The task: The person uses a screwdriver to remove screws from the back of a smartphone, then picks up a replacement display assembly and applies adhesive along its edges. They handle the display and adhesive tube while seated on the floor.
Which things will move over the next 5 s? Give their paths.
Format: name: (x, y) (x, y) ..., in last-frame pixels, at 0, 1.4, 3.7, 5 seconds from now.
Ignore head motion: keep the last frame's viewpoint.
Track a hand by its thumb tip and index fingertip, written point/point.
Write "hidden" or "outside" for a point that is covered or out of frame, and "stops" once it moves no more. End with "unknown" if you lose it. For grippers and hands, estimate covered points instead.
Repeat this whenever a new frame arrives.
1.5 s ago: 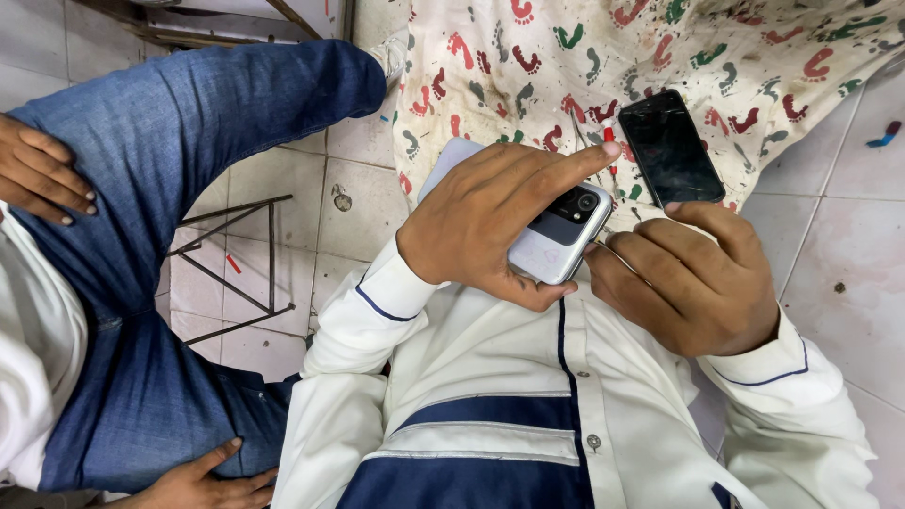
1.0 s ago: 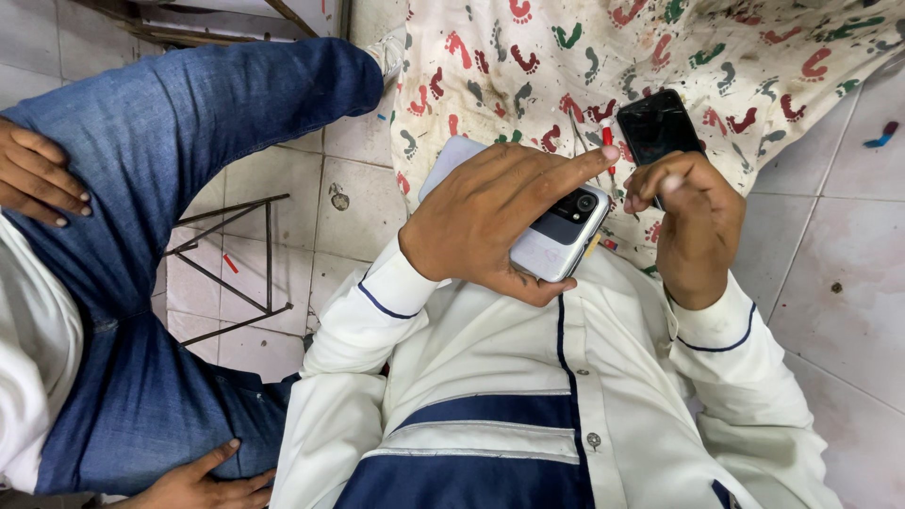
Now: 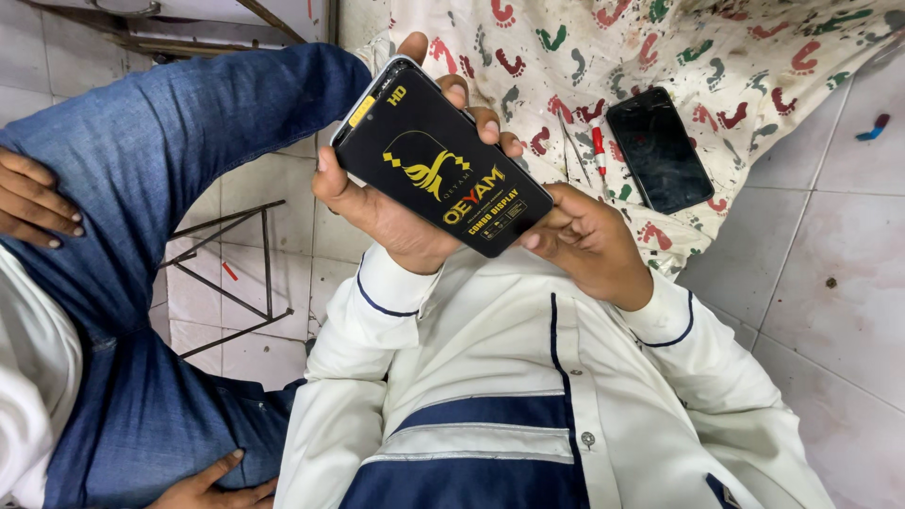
silver smartphone with black and yellow screen film: (441, 158) (515, 169) (454, 146) (489, 174)
left hand: (307, 157)/(417, 51) (407, 172)/(478, 110) (464, 141)/(460, 116) (503, 176)/(470, 162)
right hand: (531, 236)/(520, 207) (575, 216)/(566, 200) outside/(482, 11) (522, 109)/(477, 39)

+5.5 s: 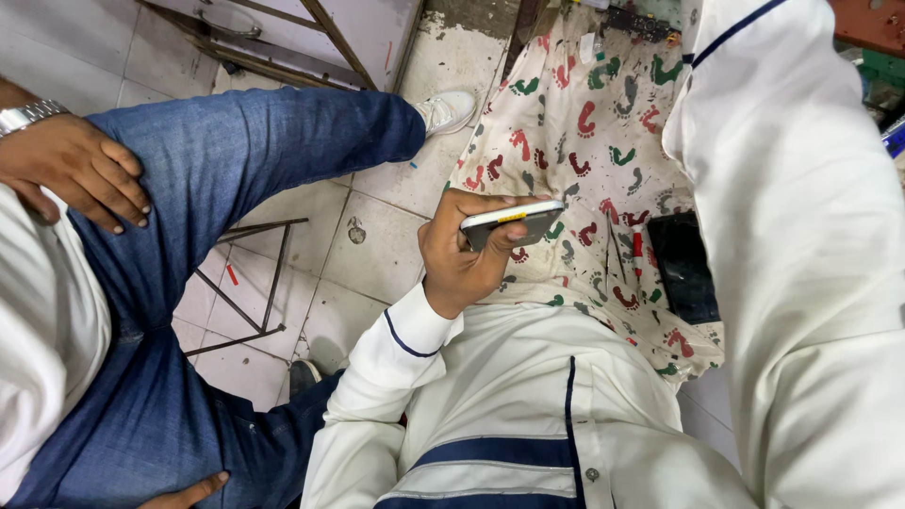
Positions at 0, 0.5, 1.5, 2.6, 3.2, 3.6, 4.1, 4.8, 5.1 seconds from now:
silver smartphone with black and yellow screen film: (512, 225) (531, 220) (576, 243) (542, 221) (516, 211) (514, 215) (517, 233) (531, 230) (535, 233)
small dark SIM tray: hidden hidden hidden hidden hidden hidden (621, 258) (620, 311) (622, 316)
left hand: (521, 224)/(499, 208) (551, 218)/(533, 189) (573, 255)/(567, 230) (560, 256)/(562, 236) (535, 241)/(529, 218) (534, 247)/(532, 222) (540, 270)/(541, 243) (542, 274)/(549, 238) (545, 277)/(552, 235)

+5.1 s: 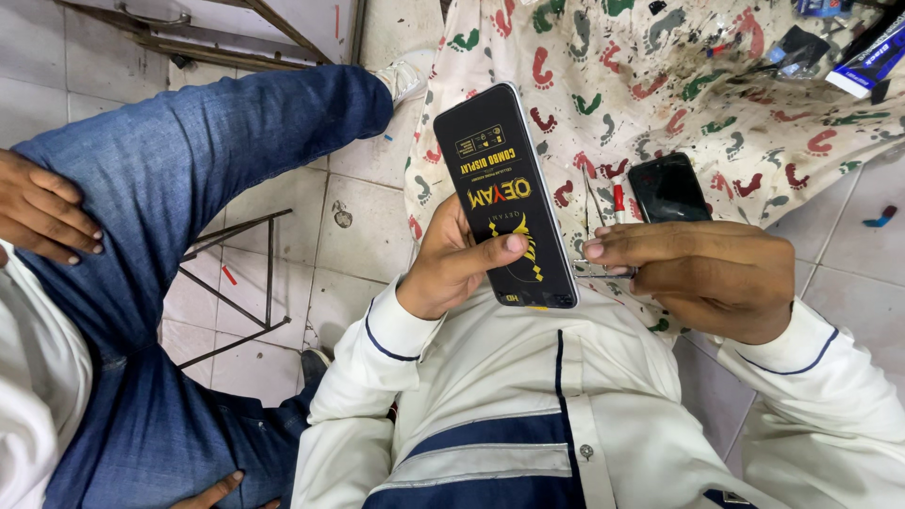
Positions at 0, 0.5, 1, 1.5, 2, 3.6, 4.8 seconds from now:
silver smartphone with black and yellow screen film: (505, 198) (516, 205) (518, 199) (518, 200) (505, 192) (515, 183) (550, 263)
left hand: (519, 244)/(524, 197) (531, 250)/(543, 205) (534, 243)/(538, 198) (537, 249)/(545, 200) (527, 236)/(529, 198) (522, 201)/(513, 176) (570, 270)/(574, 243)
right hand: (635, 284)/(640, 280) (632, 287)/(632, 279) (628, 286)/(625, 276) (621, 262)/(635, 198) (579, 254)/(579, 187) (536, 10)/outside (588, 271)/(604, 247)

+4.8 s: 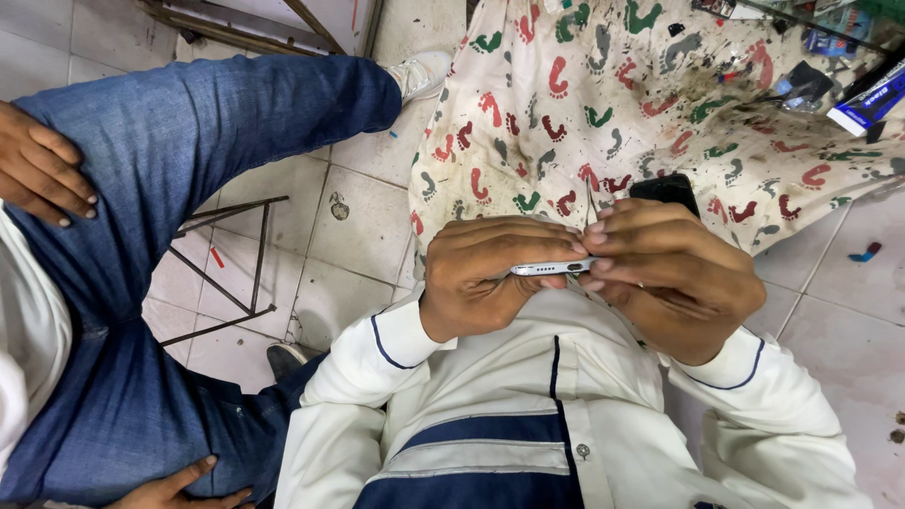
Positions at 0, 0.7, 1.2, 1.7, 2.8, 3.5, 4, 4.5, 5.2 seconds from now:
silver smartphone with black and yellow screen film: (552, 269) (535, 247) (515, 227) (517, 212) (525, 226) (539, 217) (485, 200) (475, 183) (493, 200)
left hand: (571, 278)/(578, 250) (551, 283)/(548, 259) (521, 238)/(514, 216) (523, 216)/(525, 188) (529, 243)/(539, 214) (535, 224)/(535, 199) (450, 150)/(479, 139) (471, 148)/(473, 145) (498, 169)/(493, 165)
right hand: (587, 280)/(607, 258) (552, 206)/(536, 134) unknown

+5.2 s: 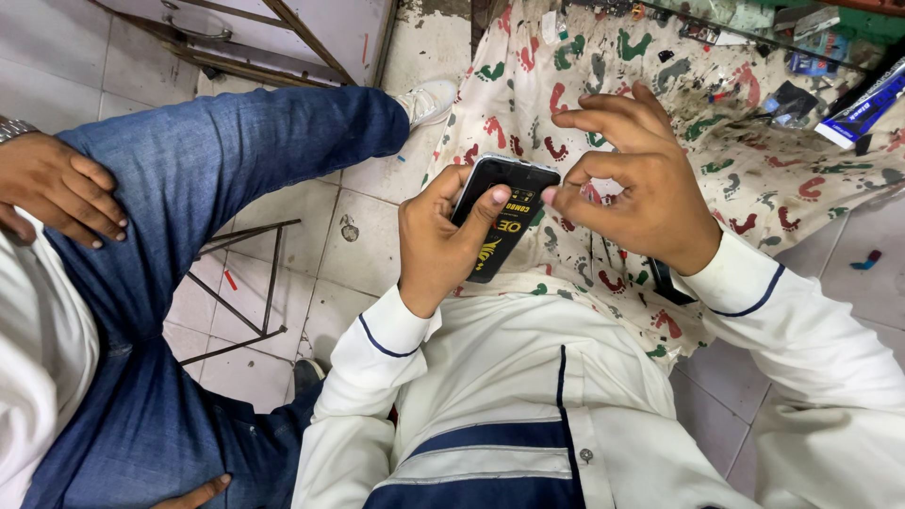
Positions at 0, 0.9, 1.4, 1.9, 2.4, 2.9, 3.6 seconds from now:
silver smartphone with black and yellow screen film: (499, 218) (474, 231) (452, 202) (470, 197) (516, 216) (536, 235) (543, 280)
left hand: (504, 189)/(498, 185) (457, 180)/(480, 174) (430, 166)/(442, 155) (469, 149)/(472, 152) (522, 176)/(513, 175) (546, 198)/(539, 195) (558, 218)/(595, 241)
right hand: (556, 202)/(578, 197) (536, 54)/(579, 41) unknown

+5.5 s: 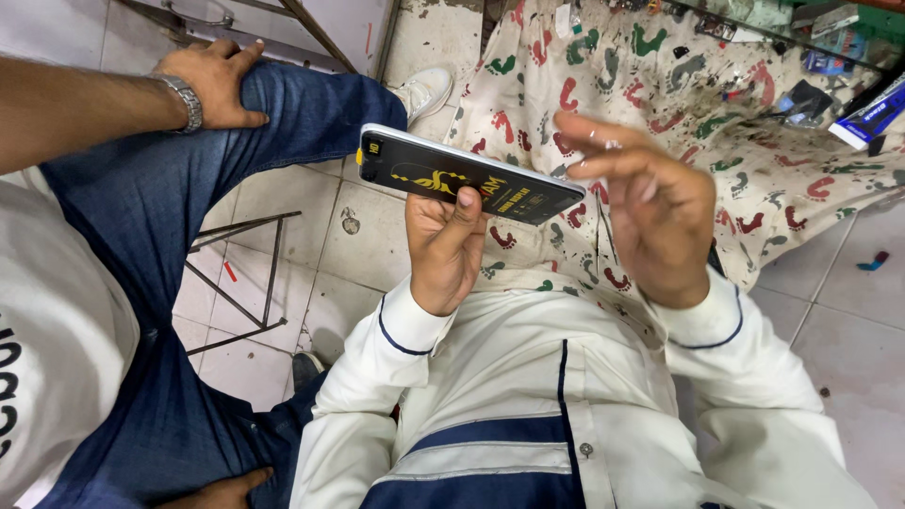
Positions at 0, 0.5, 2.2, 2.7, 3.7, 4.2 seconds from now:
silver smartphone with black and yellow screen film: (470, 175) (481, 196) (489, 191) (512, 207) (513, 281) (512, 207)
left hand: (468, 191)/(458, 163) (481, 209)/(484, 187) (496, 178)/(484, 164) (526, 200)/(494, 199) (522, 268)/(557, 251) (525, 209)/(501, 192)
right hand: (644, 163)/(580, 162) (571, 212)/(705, 138) (573, 144)/(586, 131) (569, 199)/(597, 195) unknown

